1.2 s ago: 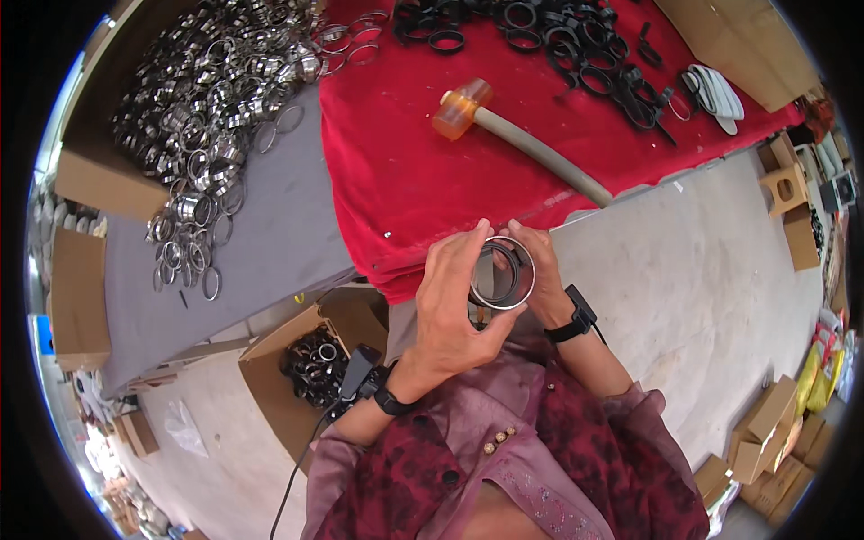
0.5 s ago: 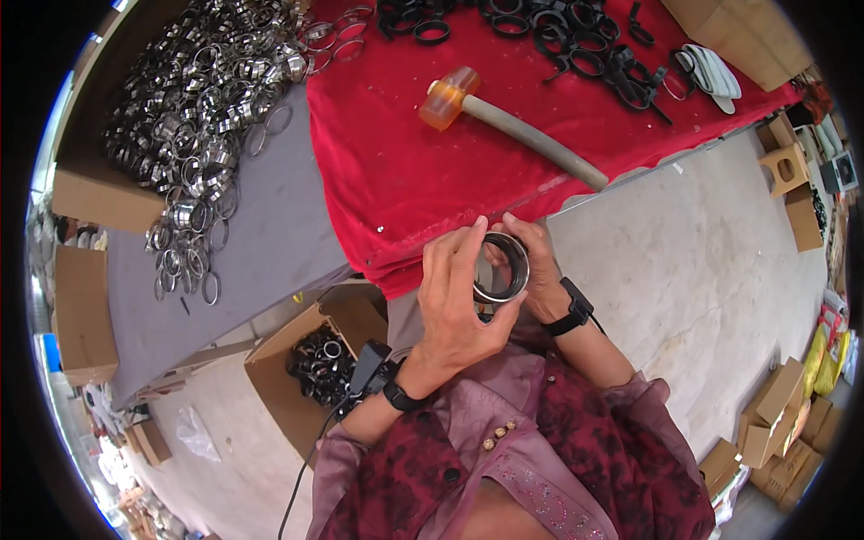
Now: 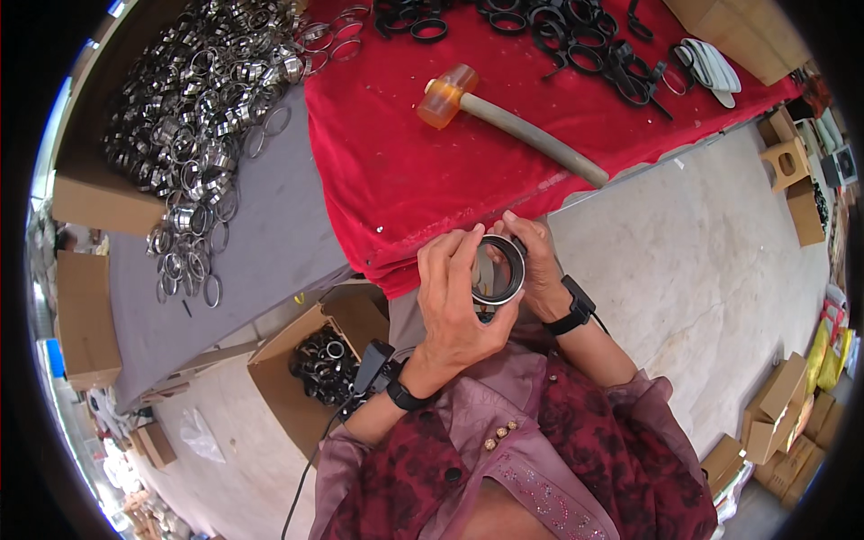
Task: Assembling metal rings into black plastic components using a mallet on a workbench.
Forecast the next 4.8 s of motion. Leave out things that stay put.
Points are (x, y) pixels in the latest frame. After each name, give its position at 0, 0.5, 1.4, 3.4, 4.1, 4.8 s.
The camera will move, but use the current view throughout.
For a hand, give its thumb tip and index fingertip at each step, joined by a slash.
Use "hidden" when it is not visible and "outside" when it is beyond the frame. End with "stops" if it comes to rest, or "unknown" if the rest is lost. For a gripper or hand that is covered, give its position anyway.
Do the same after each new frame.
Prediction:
shiny metal ring: (493, 270) (491, 275) (490, 274) (471, 256) (464, 263) (449, 239)
black plastic ring holder with stem: (494, 271) (492, 276) (491, 276) (474, 257) (467, 264) (452, 243)
left hand: (509, 290)/(478, 226) (506, 293)/(478, 235) (505, 293)/(480, 237) (449, 274)/(453, 248) (434, 262)/(449, 253) (404, 260)/(427, 248)
right hand: (509, 214)/(502, 244) (508, 214)/(506, 248) (508, 217)/(509, 248) (492, 253)/(499, 257) (483, 262)/(492, 264) (472, 255)/(471, 255)

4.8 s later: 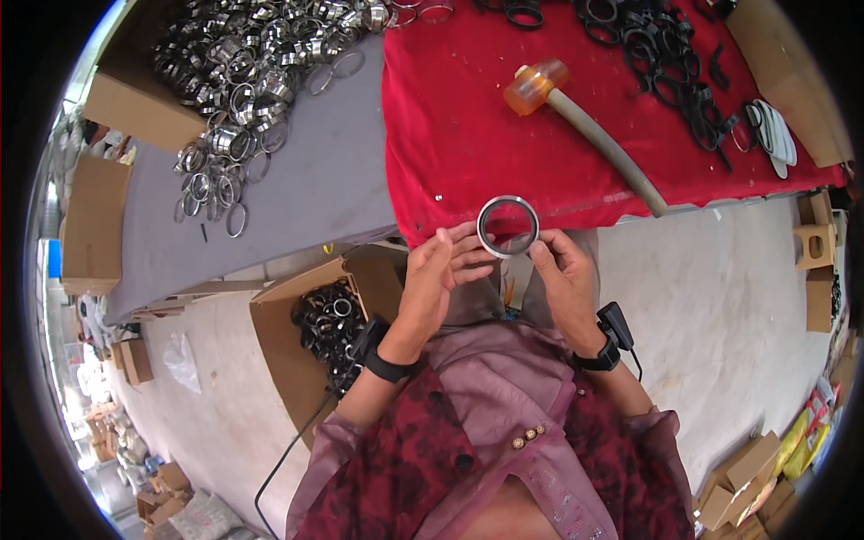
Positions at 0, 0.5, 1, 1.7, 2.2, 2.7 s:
shiny metal ring: (508, 225) (488, 199) (490, 201) (493, 196) stops
black plastic ring holder with stem: (509, 229) (487, 208) (489, 210) (493, 205) stops
orange-headed mallet: (576, 116) (576, 116) (574, 114) (530, 187) (613, 194) (509, 140)
left hand: (456, 234)/(479, 228) (489, 260)/(491, 244) (489, 252)/(501, 256) (492, 243)/(502, 252) stops
right hand: (527, 248)/(524, 247) (502, 254)/(503, 228) (600, 162)/(604, 125) (592, 274)/(575, 178) (626, 278)/(644, 207) (580, 235)/(569, 139)

